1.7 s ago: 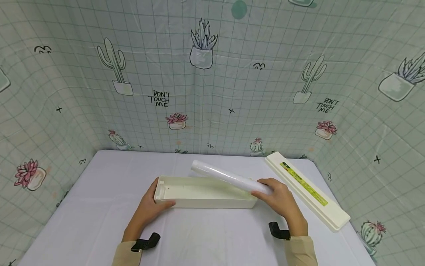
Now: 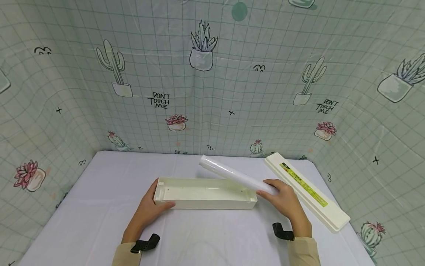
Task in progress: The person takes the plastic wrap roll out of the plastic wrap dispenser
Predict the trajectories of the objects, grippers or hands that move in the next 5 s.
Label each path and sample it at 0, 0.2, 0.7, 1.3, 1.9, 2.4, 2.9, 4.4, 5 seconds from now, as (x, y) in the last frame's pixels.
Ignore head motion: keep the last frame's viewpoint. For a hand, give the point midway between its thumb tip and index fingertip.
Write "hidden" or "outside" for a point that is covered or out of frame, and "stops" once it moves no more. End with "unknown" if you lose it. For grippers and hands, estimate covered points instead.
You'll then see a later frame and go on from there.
white plastic wrap roll: (240, 176) (240, 176) (242, 175) (244, 175) (245, 175) (247, 175) (251, 174) (254, 175) (256, 174)
right hand: (261, 186) (262, 185) (263, 185) (266, 184) (266, 185) (268, 185) (271, 185) (274, 185) (276, 185)

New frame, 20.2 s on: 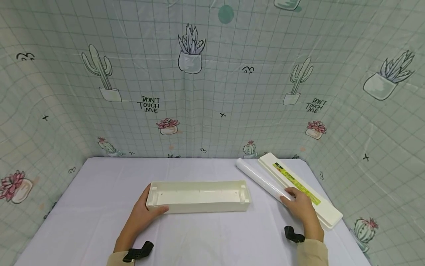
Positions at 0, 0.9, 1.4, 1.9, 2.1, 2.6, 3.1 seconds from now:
left hand: (163, 192) (163, 192) (163, 192) (163, 192) (163, 192) (159, 194) (146, 198)

